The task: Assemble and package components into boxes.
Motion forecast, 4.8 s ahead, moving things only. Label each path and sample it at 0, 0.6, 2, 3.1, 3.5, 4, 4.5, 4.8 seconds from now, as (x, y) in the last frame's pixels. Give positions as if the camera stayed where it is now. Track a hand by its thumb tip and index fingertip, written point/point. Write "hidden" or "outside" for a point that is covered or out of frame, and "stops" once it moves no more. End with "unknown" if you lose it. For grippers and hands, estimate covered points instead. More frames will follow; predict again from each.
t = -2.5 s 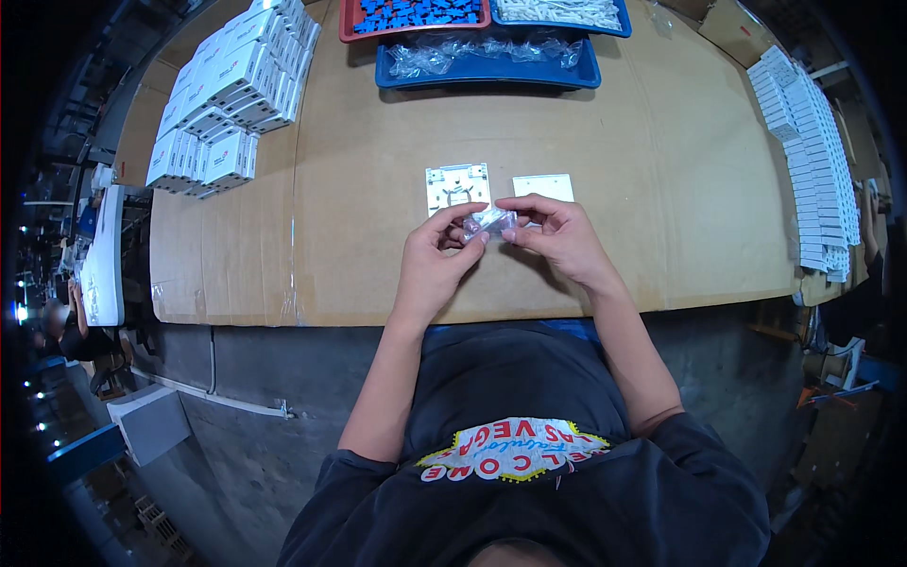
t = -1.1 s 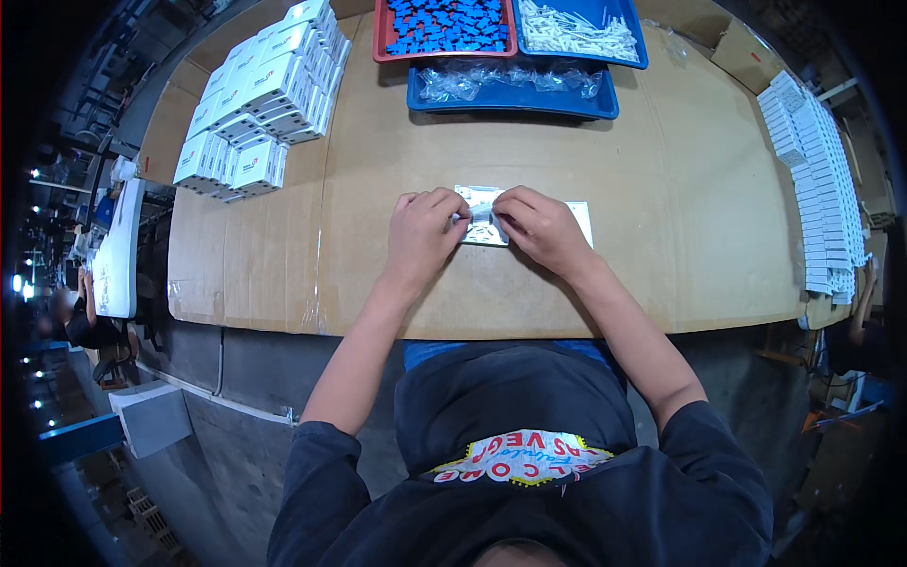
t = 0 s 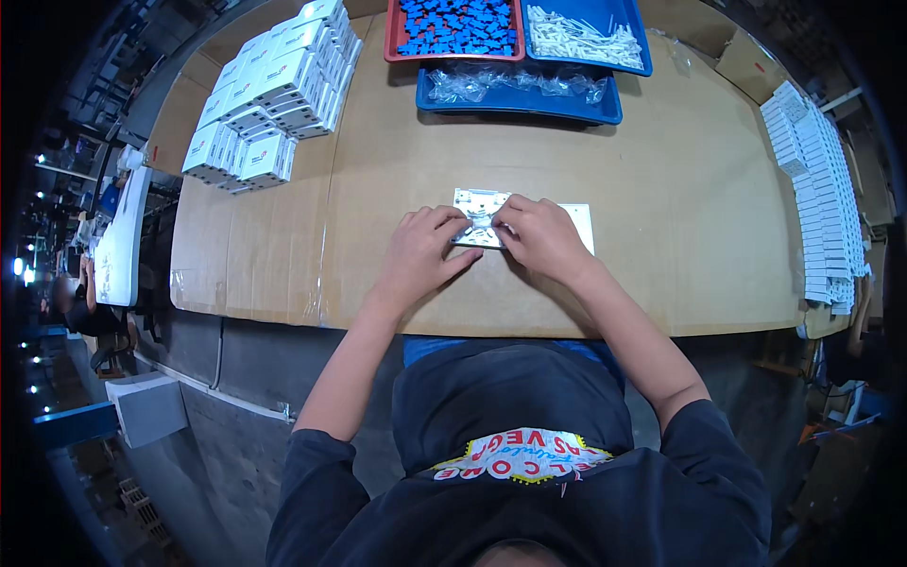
small blue connector: hidden hidden hidden (552, 83) (572, 110) (497, 191) (483, 198) (469, 208)
left hand: (473, 251)/(468, 227) (477, 258)/(471, 221) (501, 260)/(467, 209) (491, 260)/(459, 207) (490, 261)/(458, 209) (492, 259)/(450, 199) stops
right hand: (502, 230)/(501, 224) (524, 206)/(518, 201) outside (576, 94)/(559, 59) (585, 116)/(571, 85) (505, 189)/(498, 183) (485, 208)/(486, 194) (473, 221)/(477, 206)

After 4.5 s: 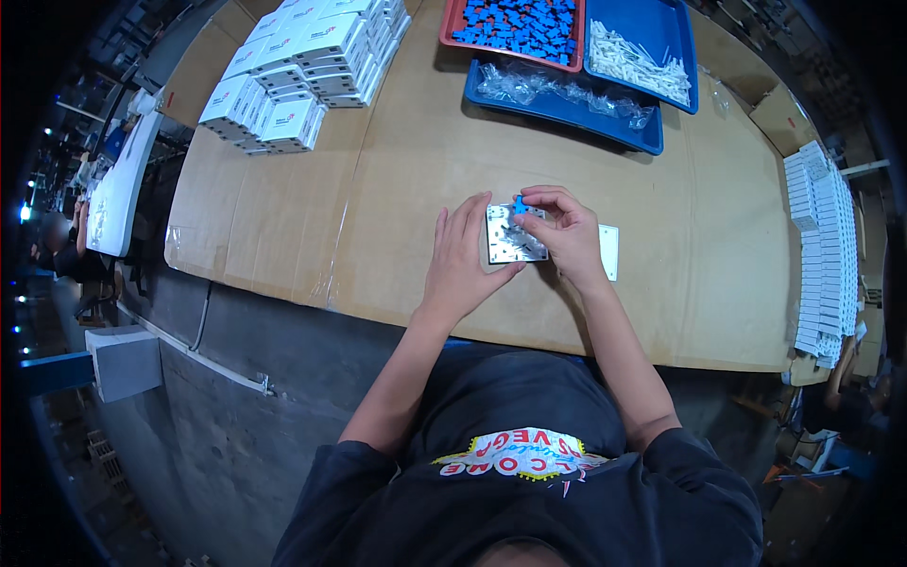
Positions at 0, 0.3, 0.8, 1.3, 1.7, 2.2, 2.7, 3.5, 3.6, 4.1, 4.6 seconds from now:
small clear plastic parts bag: (516, 237) hidden hidden hidden (509, 230) (504, 232) (457, 235) (519, 266) (527, 268) (543, 272) (536, 274)
white plastic box base: (516, 234) (508, 236) (504, 235) (505, 232) (513, 227) (507, 231) (462, 244) (522, 274) (531, 276) (548, 282) (543, 283)
white square lid with logo: (601, 252) (601, 252) (601, 252) (601, 252) (601, 252) (606, 270) (598, 269) (639, 230) (629, 231) (570, 242) (550, 255)
small blue connector: (520, 204) (504, 212) (497, 210) (497, 210) (501, 202) (502, 204) (491, 253) (541, 296) (550, 298) (564, 302) (564, 299)
left hand: (520, 265)/(487, 197) (519, 268)/(485, 197) (517, 266)/(486, 198) (513, 265)/(488, 198) (514, 264)/(484, 194) (505, 264)/(479, 196) (411, 221)/(461, 203) (483, 236)/(547, 247) (490, 236)/(555, 249) (509, 239)/(561, 249) (506, 242)/(557, 249)
right hand: (521, 215)/(524, 200) (506, 225)/(512, 211) (502, 226)/(506, 212) (504, 229)/(502, 214) (591, 245)/(589, 216) (614, 266)/(615, 263) (586, 289)/(595, 252) (682, 220)/(633, 187) (674, 218)/(621, 188) (587, 247)/(557, 221) (558, 267)/(534, 241)

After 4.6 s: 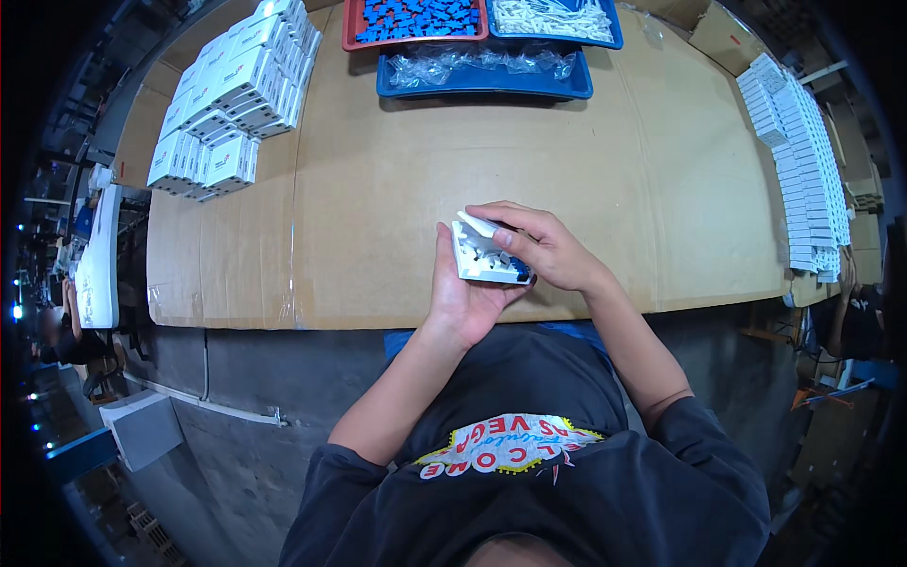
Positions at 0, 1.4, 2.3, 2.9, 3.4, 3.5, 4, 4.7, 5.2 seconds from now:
white plastic box base: (489, 255) (494, 248) (484, 264) (484, 270) (488, 251) (494, 255) (508, 259) (480, 243) (526, 239)
white square lid with logo: (483, 225) (483, 219) (492, 254) (489, 264) (492, 263) (496, 268) (511, 275) (486, 256) (526, 255)
small blue connector: (519, 266) (519, 263) hidden hidden hidden hidden hidden hidden (499, 242)
left hand: (445, 224)/(500, 218) (454, 209)/(504, 212) (452, 219)/(500, 214) (437, 214)/(499, 207) (489, 255)/(491, 223) (492, 265)/(495, 229) (508, 282)/(510, 241) (480, 258)/(475, 219) (507, 275)/(499, 231)
right hand: (495, 236)/(470, 215) (484, 219)/(470, 221) (492, 275)/(471, 226) (500, 318)/(465, 244) (528, 235)/(516, 203) (531, 246)/(515, 218) (538, 261)/(523, 231) (510, 274)/(507, 243) (522, 260)/(529, 205)

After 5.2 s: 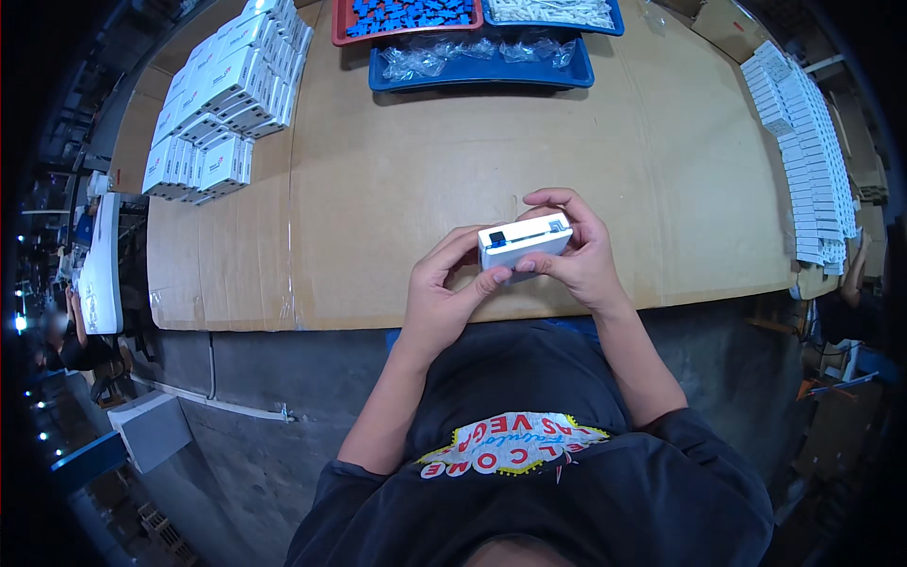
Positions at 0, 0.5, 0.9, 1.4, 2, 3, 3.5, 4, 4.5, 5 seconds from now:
white plastic box base: (524, 235) (500, 250) (501, 250) (509, 234) (494, 254) (481, 260) (489, 245) (484, 236) (481, 211) (562, 207)
white square lid with logo: (524, 252) (503, 265) (502, 264) (506, 251) (496, 267) (478, 286) (484, 269) (505, 246) (526, 223) (548, 200)
small blue connector: (497, 240) (469, 265) (469, 264) (485, 235) hidden hidden hidden (510, 198) (506, 179) (593, 193)
left hand: (506, 273)/(496, 227) (498, 279)/(486, 238) (498, 277)/(488, 239) (498, 268)/(479, 221) (495, 275)/(488, 249) (473, 269)/(473, 239) (494, 280)/(471, 221) (464, 243)/(462, 220) (479, 228)/(467, 204) (486, 239)/(491, 216)
right hand: (521, 257)/(527, 199) (525, 269)/(522, 229) (521, 275)/(522, 234) (527, 252)/(528, 214) (511, 266)/(511, 242) (518, 260)/(503, 243) (525, 253)/(508, 236) (519, 233)/(512, 199) (506, 232)/(522, 182) (531, 250)/(571, 153)

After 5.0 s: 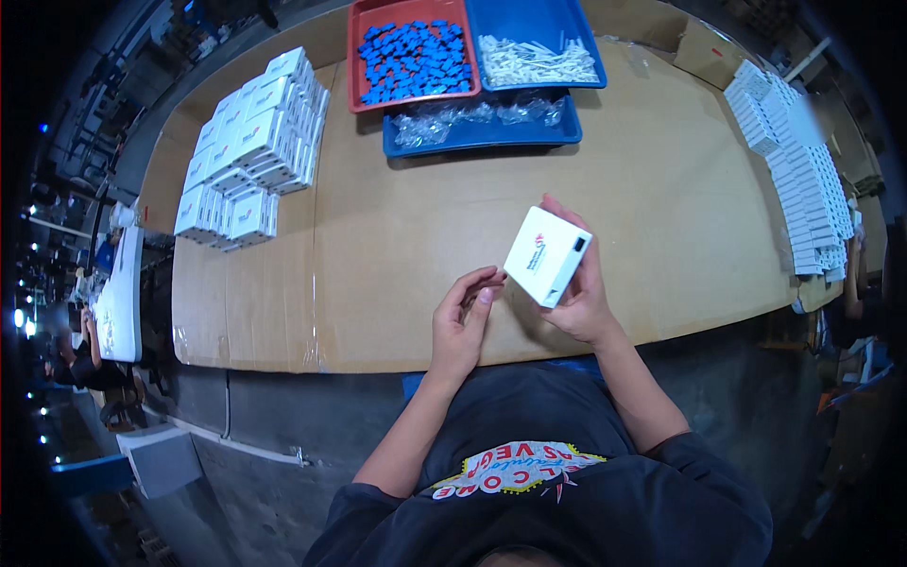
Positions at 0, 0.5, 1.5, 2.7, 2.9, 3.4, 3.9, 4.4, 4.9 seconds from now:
white plastic box base: (553, 259) (618, 231) (764, 134) (764, 98) (761, 96) (755, 102) hidden hidden hidden
white square lid with logo: (540, 254) (613, 224) (761, 133) (764, 98) (761, 97) (755, 103) hidden hidden hidden
left hand: (488, 292)/(492, 271) (485, 296)/(489, 282) (567, 336)/(571, 307) (549, 337)/(559, 314) (547, 338)/(557, 315) (557, 329)/(564, 301) (566, 314)/(569, 292) (460, 291)/(458, 282) (361, 302)/(353, 295)
right hand: (528, 300)/(558, 210) (624, 243)/(624, 204) (743, 127)/(773, 137) (744, 86)/(772, 106) (742, 86)/(767, 103) (745, 100)/(764, 107) (653, 197)/(652, 191) (567, 275)/(566, 262) (374, 62)/(383, 56)

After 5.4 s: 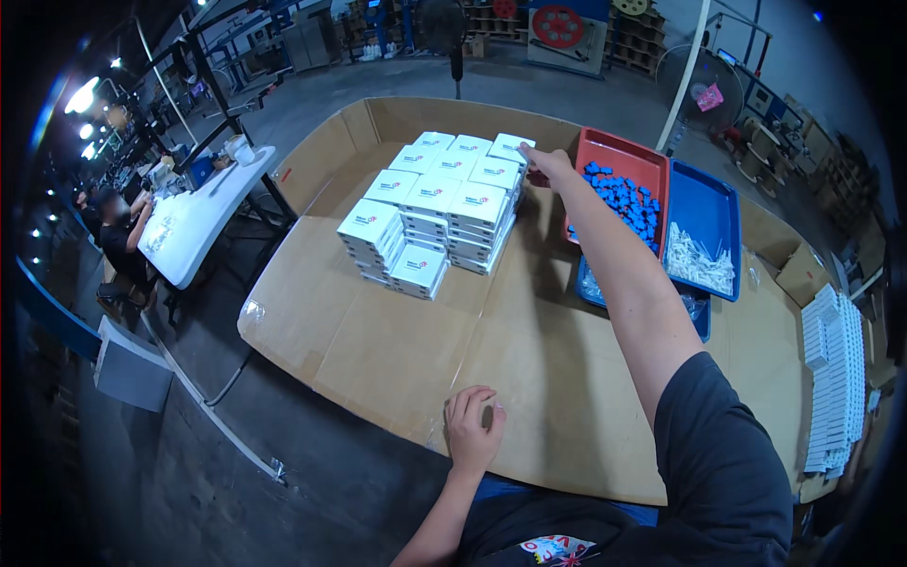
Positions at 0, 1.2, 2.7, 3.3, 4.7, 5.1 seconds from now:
closed white plastic box with logo: (512, 149) (658, 389) (656, 447) (648, 429) (642, 438) (621, 430)
left hand: (497, 407)/(491, 397) (556, 388)/(568, 383) (636, 434)/(643, 434) (638, 434)/(628, 393) (621, 422)/(632, 421) (614, 418)/(609, 399)
right hand: (519, 146)/(529, 162) (647, 382)/(651, 331) (647, 481)/(650, 427) (650, 431)/(649, 400) (629, 466)/(640, 411) (640, 451)/(635, 407)

